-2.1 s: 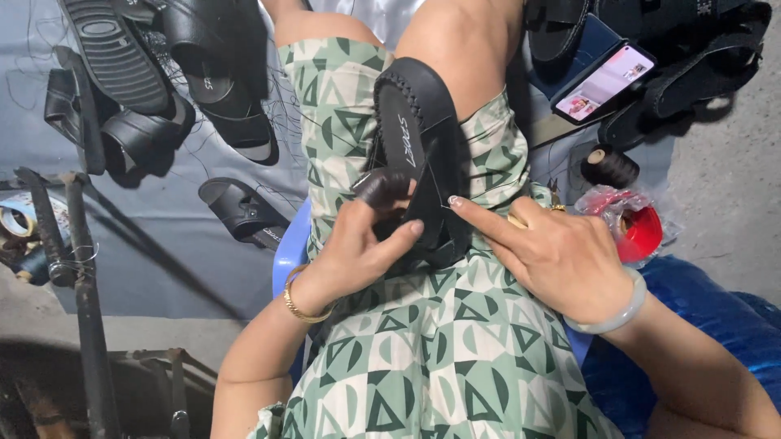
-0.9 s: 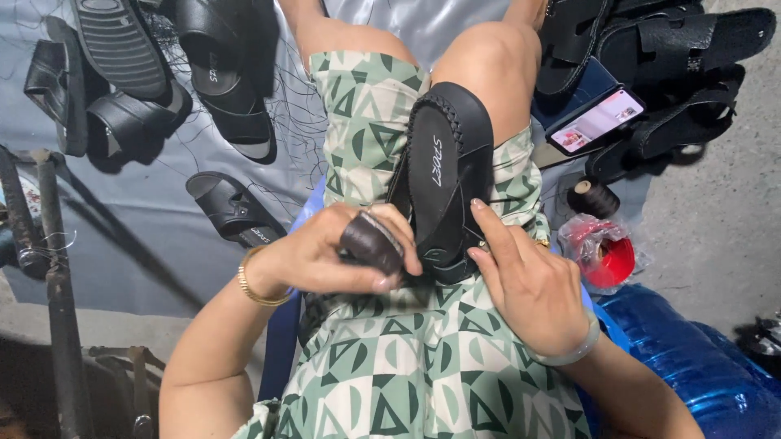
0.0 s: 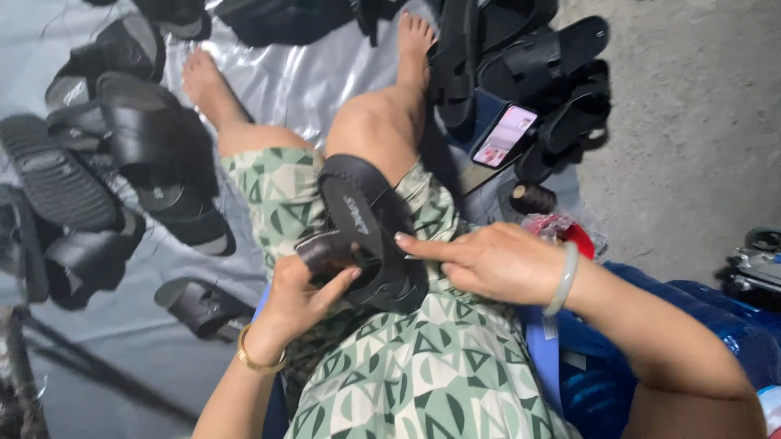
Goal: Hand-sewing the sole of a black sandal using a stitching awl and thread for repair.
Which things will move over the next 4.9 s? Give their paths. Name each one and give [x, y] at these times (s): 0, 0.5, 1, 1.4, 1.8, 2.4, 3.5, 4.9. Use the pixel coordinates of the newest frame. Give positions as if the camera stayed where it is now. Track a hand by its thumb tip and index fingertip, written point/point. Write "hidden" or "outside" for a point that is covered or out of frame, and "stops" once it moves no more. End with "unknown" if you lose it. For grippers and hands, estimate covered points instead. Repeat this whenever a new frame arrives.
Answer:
black SPORT sandal with cross straps: [372, 234] [365, 230] [369, 232] [366, 231] [365, 232] [365, 232] [371, 253] [384, 223]
wooden-handled stitching awl: [437, 265] [424, 264] [442, 263] [456, 262] [586, 196] [471, 272] hidden [431, 257]
black sewing thread strand: hidden hidden [431, 253] [411, 262] [436, 243] [422, 231] hidden hidden
left hand: [357, 266]/[353, 261] [354, 266]/[350, 262] [359, 272]/[356, 260] [328, 261]/[325, 257] [273, 244]/[269, 241] [182, 175]/[200, 195] [320, 296]/[313, 280] [367, 279]/[340, 290]
right hand: [451, 267]/[405, 244] [443, 269]/[395, 245] [507, 259]/[486, 244] [431, 265]/[429, 255] [571, 165]/[570, 170] [473, 237]/[482, 252] [327, 202]/[331, 167] [438, 276]/[405, 256]

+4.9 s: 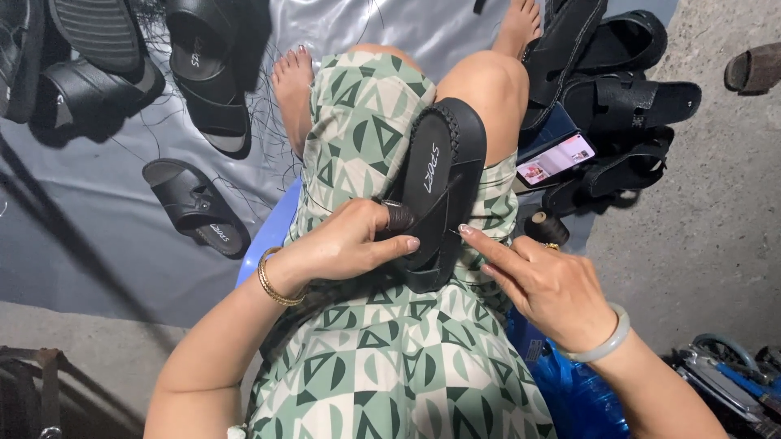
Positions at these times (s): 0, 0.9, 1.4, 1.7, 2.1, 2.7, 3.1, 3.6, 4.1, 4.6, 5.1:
black SPORT sandal with cross straps: [439, 195] [453, 197] [455, 199] [460, 195] [455, 192] [452, 193] [438, 193] [443, 195] [439, 197] [433, 196] [433, 196]
wooden-handled stitching awl: [491, 248] [495, 250] [502, 255] [496, 250] [492, 242] [484, 247] hidden hidden hidden [537, 279] [491, 249]
black sewing thread strand: hidden hidden hidden hidden hidden hidden hidden hidden [473, 234] [391, 205] [394, 203]
left hand: [414, 243]/[382, 243] [480, 312]/[448, 300] [452, 283]/[446, 301] [455, 275]/[453, 273] [452, 268]/[448, 263] [469, 282]/[450, 289] [359, 240]/[344, 252] [424, 235]/[408, 229] [419, 219]/[387, 230] [370, 203]/[363, 205] [371, 198]/[366, 205]
right hand: [489, 269]/[465, 236] [496, 257]/[479, 233] [518, 267]/[488, 231] [501, 259]/[482, 233] [492, 248]/[478, 230] [483, 253]/[472, 233] [486, 255]/[464, 212] [470, 241]/[462, 207] [574, 274]/[562, 238] [526, 283]/[512, 251] [478, 243]/[482, 244]

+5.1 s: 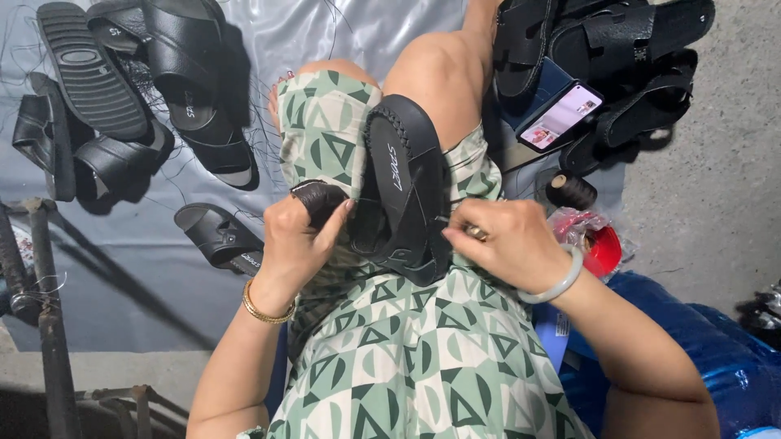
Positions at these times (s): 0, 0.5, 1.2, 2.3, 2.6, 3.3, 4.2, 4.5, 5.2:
wooden-handled stitching awl: [471, 230] hidden hidden [450, 236] [444, 232] [474, 230] hidden hidden hidden
black sewing thread strand: [364, 205] [332, 177] [461, 195] hidden hidden hidden [456, 217] [461, 220] [307, 177]
left hand: [342, 204]/[339, 212] [221, 158]/[240, 176] [225, 123]/[217, 110] [377, 230]/[371, 234] [355, 276]/[355, 270] [380, 225]/[375, 179] [390, 226]/[391, 195] [344, 209]/[341, 181] [233, 157]/[247, 173]
right hand: [458, 227]/[460, 228] [505, 204]/[498, 178] [507, 210]/[504, 180] [433, 245]/[436, 223] [439, 244]/[437, 205] [489, 242]/[450, 203] [575, 234]/[539, 197] [522, 222]/[509, 239] unknown

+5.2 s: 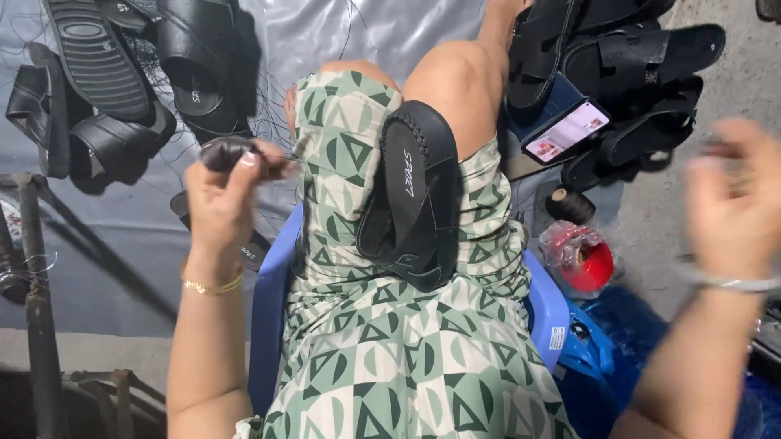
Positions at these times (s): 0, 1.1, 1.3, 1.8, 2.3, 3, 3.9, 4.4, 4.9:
black SPORT sandal with cross straps: [414, 195] [420, 186] [420, 187] [420, 186] [433, 184] [430, 183] [429, 188] stops
wooden-handled stitching awl: hidden [501, 226] [499, 227] [503, 226] [488, 231] [474, 227] [481, 223] [479, 228] [497, 251]
black sewing thread strand: [323, 173] [344, 181] [345, 181] [348, 180] hidden hidden hidden hidden [468, 203]
left hand: [250, 148]/[263, 165] [422, 242]/[385, 247] [417, 236]/[376, 246] [414, 234]/[382, 245] [483, 287]/[448, 265] [474, 275]/[450, 272] [405, 229]/[398, 228] [411, 230]/[410, 218] [411, 225]/[411, 181]

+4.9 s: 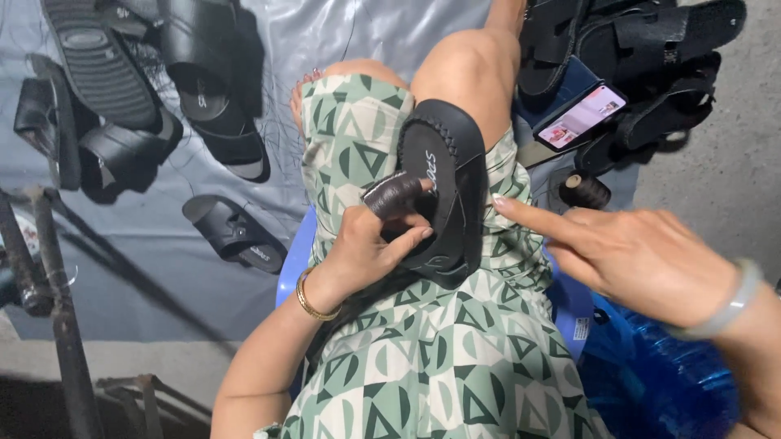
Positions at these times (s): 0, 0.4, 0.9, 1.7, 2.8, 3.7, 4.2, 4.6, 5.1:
black SPORT sandal with cross straps: [439, 193] [439, 191] [438, 193] [436, 190] [451, 182] [458, 179] [458, 178] [444, 189] [451, 188]
wooden-handled stitching awl: [518, 253] [534, 273] [522, 229] [520, 229] [499, 232] [499, 228] [494, 231] [485, 230] [483, 231]
left hand: [428, 229]/[427, 186] [405, 226]/[413, 196] [439, 255]/[426, 230] [422, 236]/[386, 254] [469, 268]/[469, 272] [459, 264]/[462, 240] [480, 262]/[459, 226] [388, 253]/[380, 259] [427, 232]/[422, 222]
right hand: [559, 245]/[503, 197] [522, 285]/[509, 279] [515, 247]/[484, 222] [510, 246]/[478, 221] [512, 230]/[478, 214] [509, 232]/[482, 211] [495, 234]/[483, 228] [485, 237]/[466, 203] [482, 237]/[462, 205]

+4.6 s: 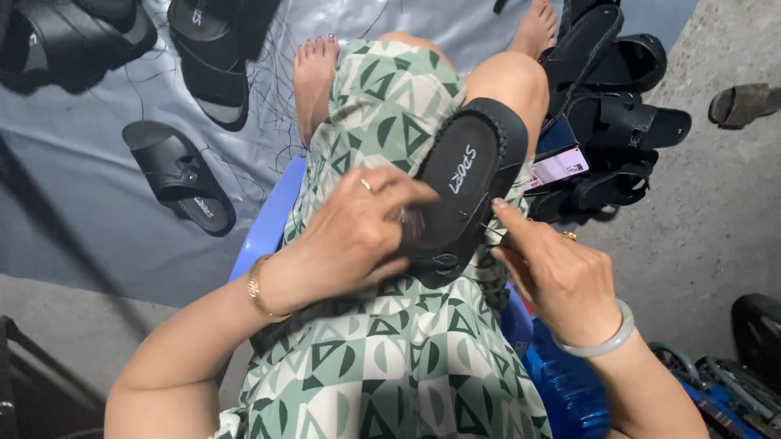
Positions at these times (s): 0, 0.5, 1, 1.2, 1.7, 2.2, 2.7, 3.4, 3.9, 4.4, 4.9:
wooden-handled stitching awl: [505, 238] [504, 238] [536, 242] [547, 244] [526, 247] [669, 215] [524, 236] [540, 249] [524, 258] [514, 237] [496, 232]
black sewing thread strand: hidden hidden [501, 250] [506, 233] [425, 203] [505, 222] [411, 156] hidden hidden [433, 192] [412, 181]
left hand: [414, 236]/[401, 240] [443, 228]/[441, 216] [421, 216]/[410, 211] [413, 209]/[410, 205] [403, 192]/[401, 193] [293, 137]/[281, 135] [331, 11]/[318, 50] [451, 219]/[425, 222] [466, 250]/[423, 258] [432, 201]/[423, 194] [432, 222]/[432, 217]
right hand: [500, 245]/[497, 208] [495, 244]/[497, 208] [561, 275]/[547, 274] [527, 249]/[523, 231] [509, 236]/[504, 232] [643, 207]/[650, 207] [499, 226]/[510, 241] [527, 263]/[515, 226] [520, 265]/[495, 225] [486, 249]/[497, 229] [482, 242]/[487, 203]

